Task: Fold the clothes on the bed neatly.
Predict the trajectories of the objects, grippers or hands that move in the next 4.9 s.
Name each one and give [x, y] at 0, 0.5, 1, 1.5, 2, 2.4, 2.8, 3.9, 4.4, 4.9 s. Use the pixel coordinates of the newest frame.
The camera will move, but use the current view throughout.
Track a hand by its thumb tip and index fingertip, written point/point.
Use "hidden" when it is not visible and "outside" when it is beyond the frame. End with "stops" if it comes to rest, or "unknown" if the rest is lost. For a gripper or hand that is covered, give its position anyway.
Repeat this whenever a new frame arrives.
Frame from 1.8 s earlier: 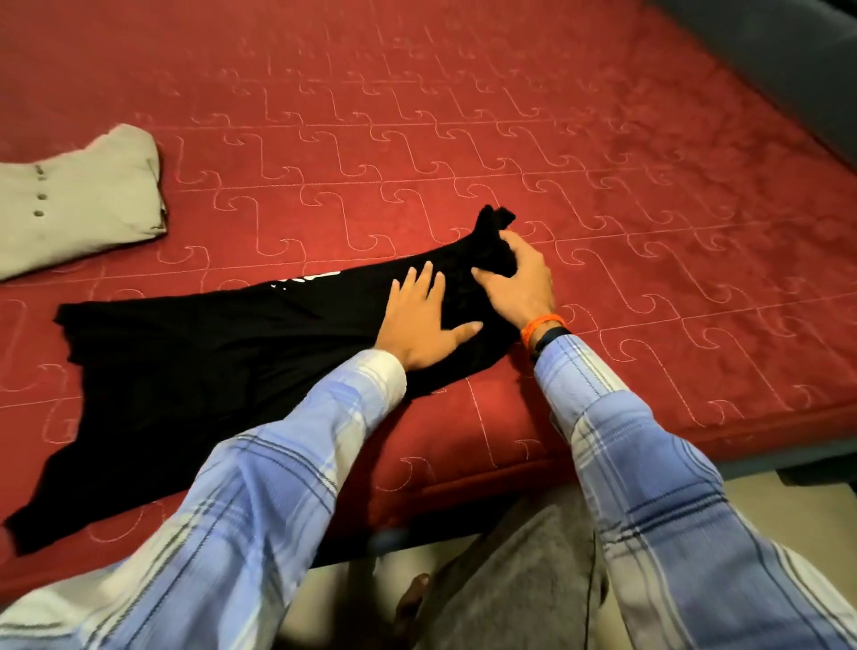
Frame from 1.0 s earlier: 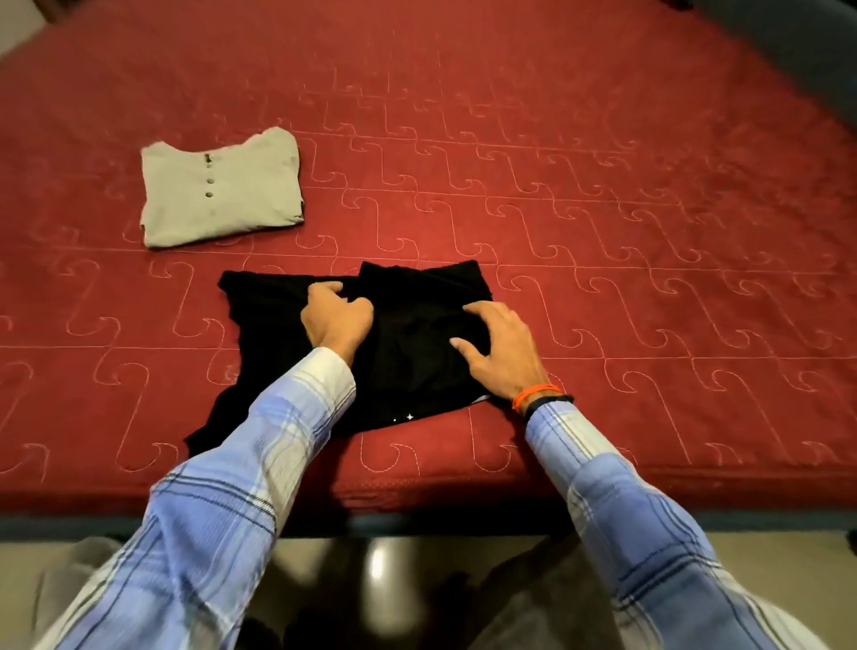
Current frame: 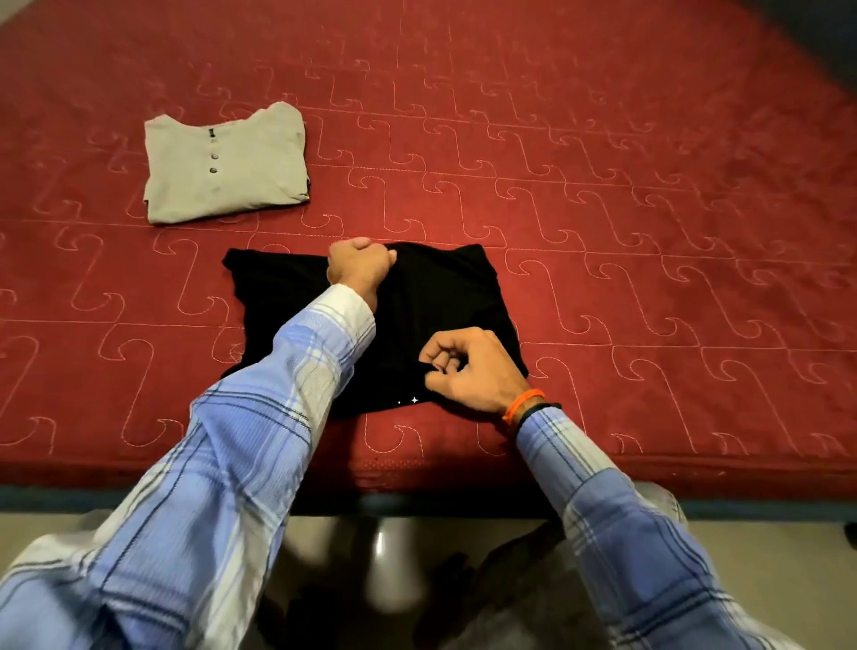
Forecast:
black printed T-shirt: [388, 332] [388, 345] [397, 335] [340, 320] [328, 322] [330, 317] [398, 326] [261, 340] [268, 325] [262, 341]
left hand: [392, 254]/[376, 245] [417, 299]/[360, 256] [394, 373]/[394, 322] [446, 362]/[416, 265] [439, 377]/[399, 265] [423, 397]/[396, 269] [423, 378]/[390, 289] [209, 294]/[182, 267] [269, 386]/[246, 273] [246, 383]/[183, 312]
right hand: [429, 378]/[424, 373] [462, 341]/[468, 322] [528, 382]/[500, 353] [441, 304]/[456, 270] [423, 326]/[480, 258] [437, 334]/[496, 278] [459, 322]/[482, 320] [245, 358]/[302, 298] [253, 331]/[301, 264] [258, 351]/[320, 283]

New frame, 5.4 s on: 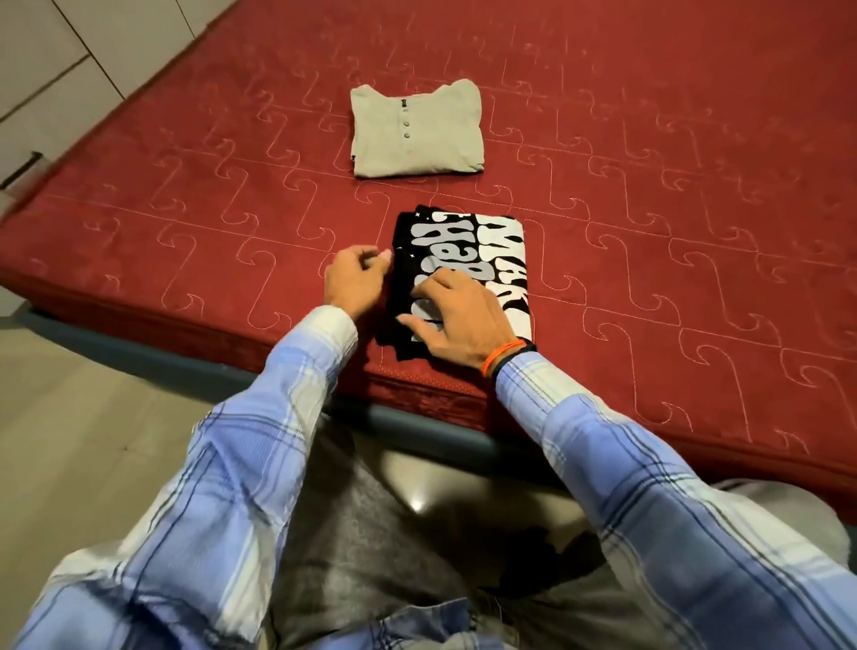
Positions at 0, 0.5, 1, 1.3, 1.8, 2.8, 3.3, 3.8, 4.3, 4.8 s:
black printed T-shirt: [462, 268] [460, 274] [455, 276] [456, 275] [456, 282] [456, 258] [486, 222] [487, 315] stops
left hand: [392, 254]/[385, 255] [407, 218]/[404, 224] [430, 256]/[423, 233] [440, 280]/[410, 241] [416, 309]/[394, 269] [411, 296]/[425, 266] [390, 209]/[359, 225] [435, 292]/[423, 289] [427, 254]/[409, 243] [400, 250]/[396, 259]
right hand: [402, 312]/[420, 295] [393, 320]/[391, 321] [452, 277]/[480, 245] [450, 287]/[486, 244] [467, 315]/[497, 269] [442, 309]/[445, 269] [525, 199]/[523, 216] [544, 282]/[574, 258] [518, 293]/[555, 268] [585, 258]/[584, 259]

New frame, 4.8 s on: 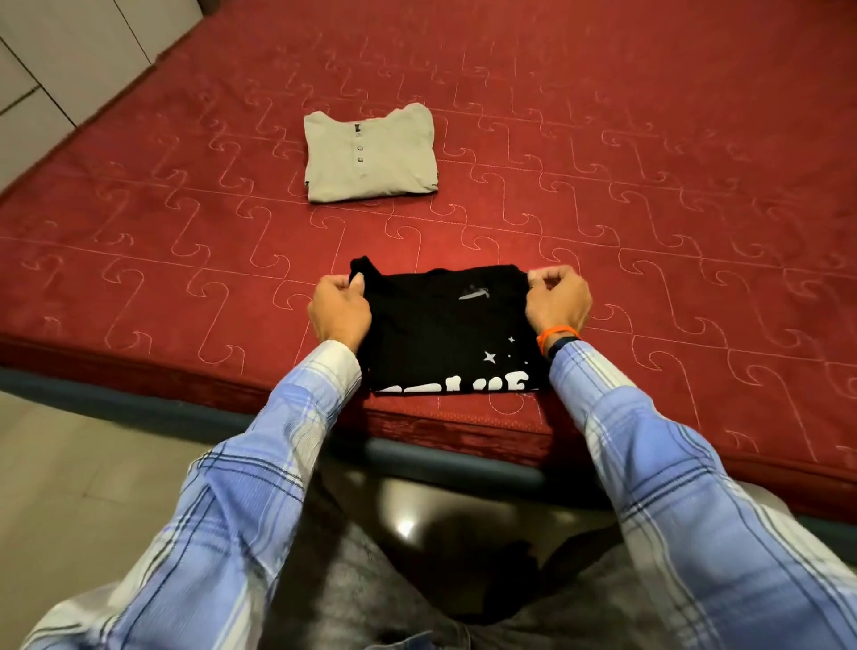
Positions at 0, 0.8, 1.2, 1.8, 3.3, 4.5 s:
black printed T-shirt: [445, 330] [444, 318] [441, 321] [447, 317] [405, 262] [366, 145]
light grey buttoned shirt: [371, 157] [371, 157] [371, 157] [371, 157] [371, 157] [373, 188]
left hand: [352, 274]/[350, 283] [360, 265]/[349, 269] [369, 276]/[345, 268] [429, 316]/[388, 279] [360, 258]/[349, 260] [337, 143]/[325, 159]
right hand: [536, 272]/[534, 274] [516, 251]/[529, 252] [505, 267]/[543, 252] [438, 324]/[494, 276] [454, 239]/[459, 248] [391, 122]/[415, 153]

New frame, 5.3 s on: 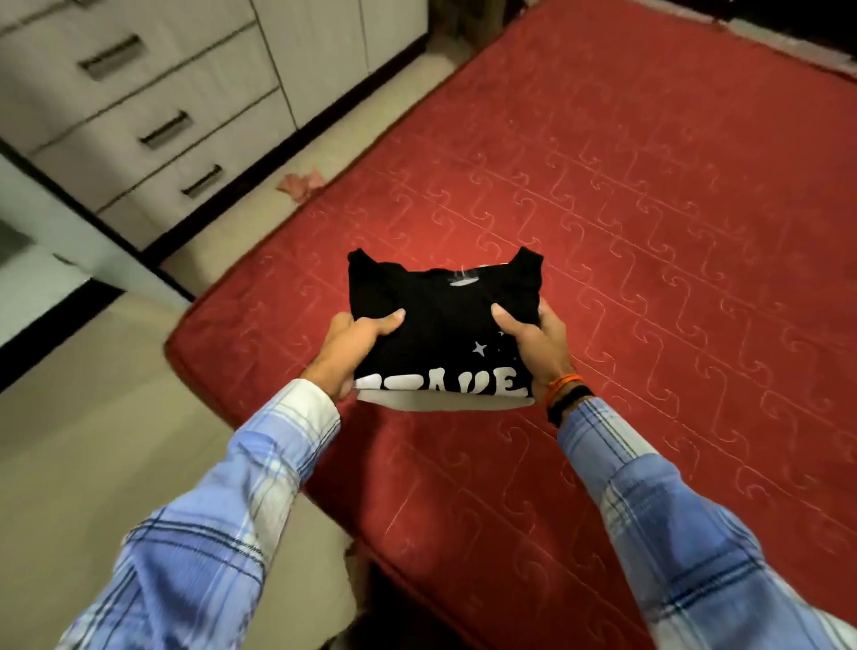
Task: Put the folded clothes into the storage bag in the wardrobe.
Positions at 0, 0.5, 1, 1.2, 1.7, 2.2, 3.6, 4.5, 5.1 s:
black printed T-shirt: [446, 328] outside hidden hidden hidden hidden hidden hidden outside
light grey buttoned shirt: [446, 401] [30, 446] outside outside outside outside outside outside outside
left hand: [405, 319]/[398, 327] outside outside outside outside unknown
right hand: [492, 312]/[498, 296] [14, 276]/[27, 244] outside outside outside outside outside outside outside

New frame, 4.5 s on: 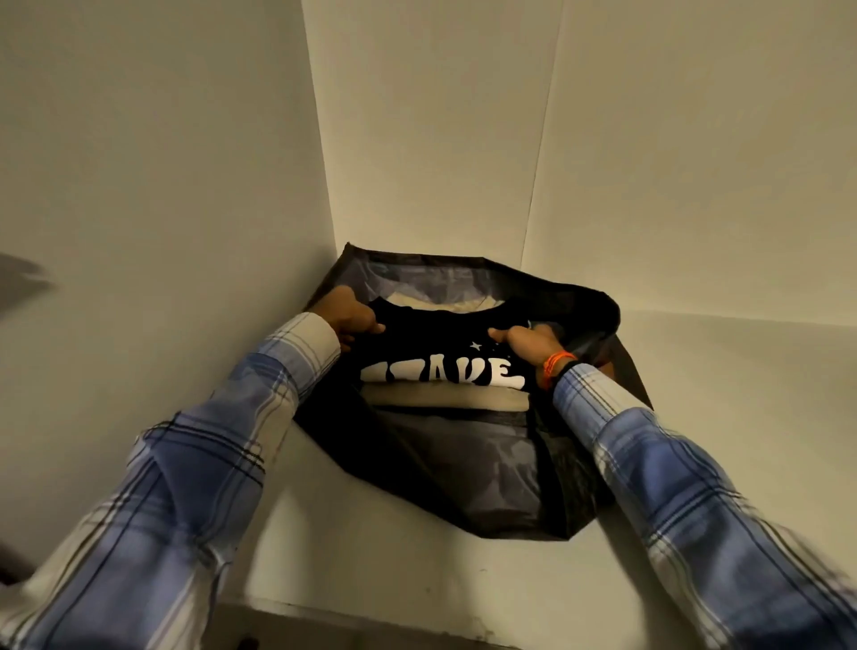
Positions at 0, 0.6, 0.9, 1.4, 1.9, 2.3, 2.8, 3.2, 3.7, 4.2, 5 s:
black printed T-shirt: [442, 348] [433, 349] [401, 346] [371, 341] [373, 329] [400, 340] stops
light grey buttoned shirt: [445, 397] [452, 395] [438, 393] [430, 385] [421, 377] [437, 378] [437, 378] [437, 378] hidden hidden hidden
black fabric storage bag: [469, 422] [464, 416] [472, 342] [469, 342] [468, 333] [469, 342] [465, 336] [446, 343] [478, 343] [446, 393] [464, 363]
left hand: [383, 327]/[361, 319] [329, 296]/[314, 279] [312, 281]/[297, 260] [314, 283]/[299, 261] [306, 282]/[294, 261] [308, 282]/[295, 262] [310, 275]/[295, 254] [316, 278]/[301, 257] [308, 298]/[332, 288] [259, 284]/[270, 263] [392, 318]/[388, 301]
right hand: [489, 333]/[504, 336] [475, 340]/[496, 322] [421, 333]/[449, 317] [368, 372]/[360, 323] [375, 350]/[388, 306] [477, 281]/[484, 260] [472, 272]/[478, 232] [409, 289]/[413, 270] [355, 417]/[385, 379] [370, 326]/[368, 313] [512, 376]/[531, 328]

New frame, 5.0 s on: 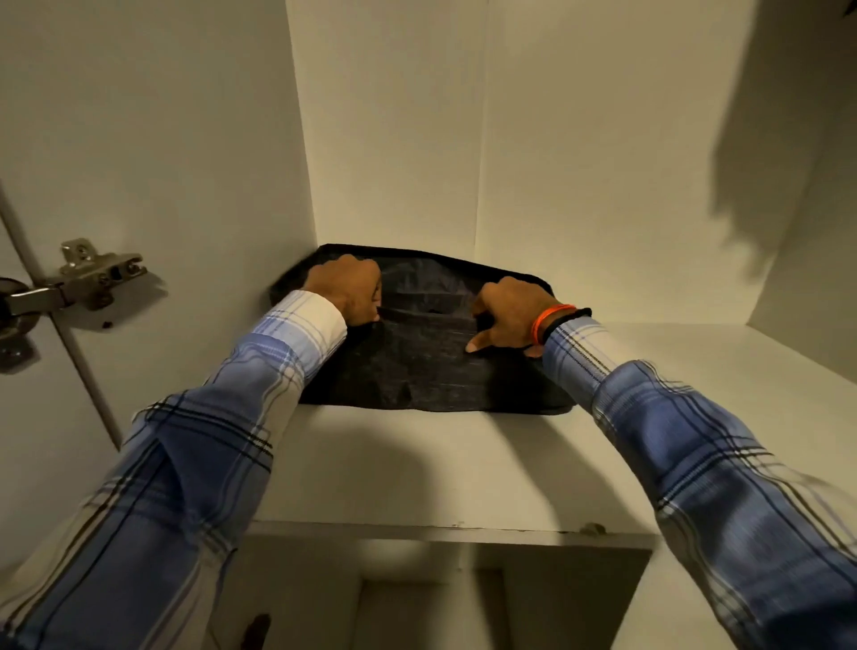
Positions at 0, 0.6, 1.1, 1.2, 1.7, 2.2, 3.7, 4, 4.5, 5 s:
black fabric storage bag: [428, 335] [424, 329] [429, 317] [430, 316] [432, 320] [464, 336] [400, 407] stops
pale wardrobe door with black edge: [37, 409] [37, 409] [37, 409] [37, 409] [37, 409] [37, 409] [37, 409] outside outside [183, 406]
left hand: [377, 317]/[373, 306] [486, 343]/[474, 313] [540, 326]/[526, 314] [547, 318]/[535, 312] [541, 307]/[533, 307] [536, 355]/[506, 327] unknown
right hand: [462, 349]/[474, 320] [557, 320]/[540, 290] [594, 299]/[580, 283] [590, 299]/[578, 281] [600, 309]/[587, 295] [575, 353]/[576, 325] unknown

